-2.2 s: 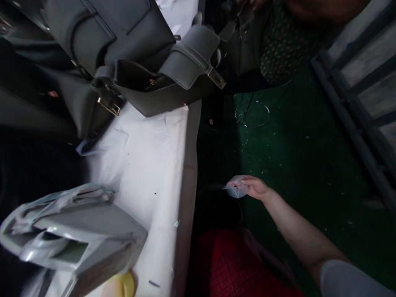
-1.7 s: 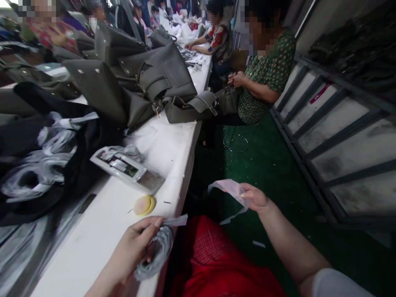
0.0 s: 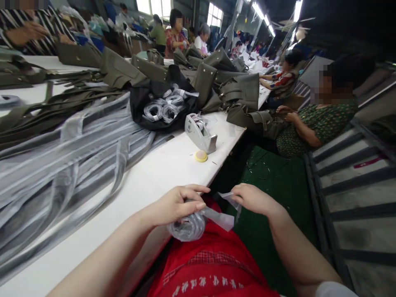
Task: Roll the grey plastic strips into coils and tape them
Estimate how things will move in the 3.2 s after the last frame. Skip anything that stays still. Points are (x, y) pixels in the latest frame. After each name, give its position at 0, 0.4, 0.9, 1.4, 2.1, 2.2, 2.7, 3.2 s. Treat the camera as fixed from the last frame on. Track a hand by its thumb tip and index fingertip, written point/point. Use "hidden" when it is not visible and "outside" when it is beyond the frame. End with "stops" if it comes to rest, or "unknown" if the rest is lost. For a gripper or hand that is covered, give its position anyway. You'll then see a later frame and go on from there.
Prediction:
coiled grey strap in plastic wrap: (187, 225) (205, 236) (186, 219) (183, 214) (185, 192) (186, 192) (184, 187) (188, 184)
translucent plastic sleeve: (230, 199) (219, 210) (221, 195) (208, 189) (180, 177) (176, 179) (135, 196) outside
left hand: (207, 207)/(205, 214) (224, 237)/(226, 230) (203, 202)/(202, 204) (199, 193)/(196, 200) (182, 179)/(184, 184) (182, 180)/(185, 184) (114, 174)/(117, 175) outside
right hand: (231, 197)/(231, 202) (224, 215)/(219, 218) (236, 199)/(237, 198) (218, 180)/(216, 181) (186, 194)/(188, 186) (185, 198)/(187, 188) (191, 181)/(189, 184) (193, 178)/(191, 182)

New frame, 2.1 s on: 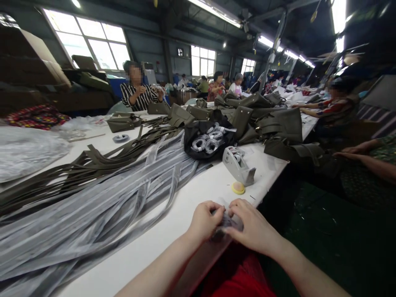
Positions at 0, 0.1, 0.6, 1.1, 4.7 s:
coiled grey strap in plastic wrap: (226, 223) (227, 223) (226, 217) (230, 215) (203, 202)
translucent plastic sleeve: (222, 206) (218, 207) (186, 215) (91, 247) hidden
black fabric bag of coils: (209, 139) (209, 139) (209, 139) (209, 139) (209, 129)
left hand: (224, 208)/(225, 214) (224, 209)/(225, 214) (176, 194)/(176, 195) (77, 209)/(68, 217) (204, 204)/(207, 199)
right hand: (228, 225)/(229, 217) (226, 230)/(228, 219) (232, 212)/(230, 215) (235, 209)/(232, 214) (215, 117)/(217, 118)

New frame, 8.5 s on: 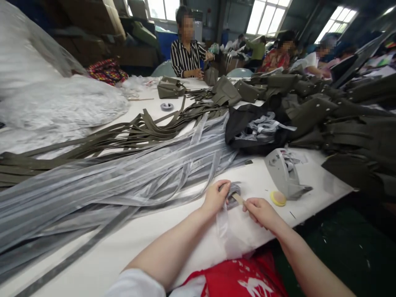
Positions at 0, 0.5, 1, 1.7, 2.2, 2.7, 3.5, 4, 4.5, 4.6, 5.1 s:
coiled grey strap in plastic wrap: (232, 195) (234, 194) (237, 194) (238, 204) (241, 204) (242, 213) (237, 206) (241, 205) (241, 203) (241, 204) (245, 204)

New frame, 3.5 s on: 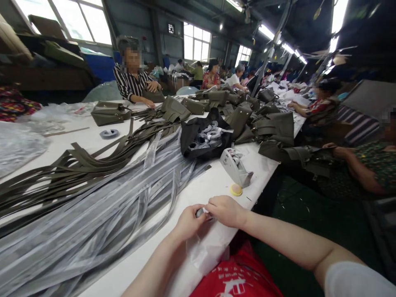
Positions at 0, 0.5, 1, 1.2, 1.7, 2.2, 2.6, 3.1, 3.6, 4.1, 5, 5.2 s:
coiled grey strap in plastic wrap: (204, 214) (207, 211) (207, 209) (207, 210) (209, 208) (208, 207) (209, 204) (221, 168) hidden hidden hidden hidden
translucent plastic sleeve: (207, 252) (207, 252) (207, 252) (207, 252) (207, 252) (207, 252) (207, 252) (203, 243) (198, 234) (207, 243) (275, 244) (264, 273)
left hand: (208, 215)/(212, 212) (209, 207)/(209, 209) (206, 206)/(208, 207) (207, 205)/(208, 204) (209, 207)/(210, 205) (208, 204)/(209, 205) (204, 203)/(207, 203) (195, 201)/(198, 196) (174, 190)/(183, 194) (203, 204)/(207, 211) (245, 251)/(249, 247) (245, 255)/(258, 257)
right hand: (211, 212)/(207, 211) (244, 172)/(241, 173) (253, 177)/(253, 181) (253, 185)/(253, 189) (211, 210)/(211, 215) (209, 209)/(211, 218) (204, 210)/(206, 218) (213, 180)/(219, 179) (201, 200)/(202, 213) (214, 213)/(207, 211) (293, 230)/(276, 216) (263, 266)/(247, 255)

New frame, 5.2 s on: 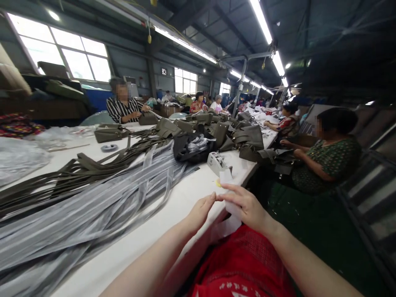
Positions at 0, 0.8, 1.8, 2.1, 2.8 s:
translucent plastic sleeve: (228, 202) (200, 198) (201, 195) (197, 194) (200, 196)
small yellow disc: (218, 182) (218, 182) (214, 182) (212, 182) (210, 183)
left hand: (215, 193)/(227, 201) (203, 188)/(211, 194) (202, 186)/(211, 195) (198, 184)/(207, 192) (202, 187)/(209, 196)
right hand: (229, 203)/(218, 197) (219, 187)/(219, 182) (199, 187)/(206, 187) (211, 178)/(212, 181) (208, 185)/(207, 186)

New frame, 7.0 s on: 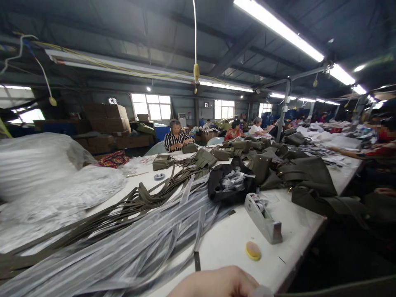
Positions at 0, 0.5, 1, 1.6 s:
translucent plastic sleeve: (261, 292) outside outside outside
olive leather strap: hidden hidden outside (371, 292)

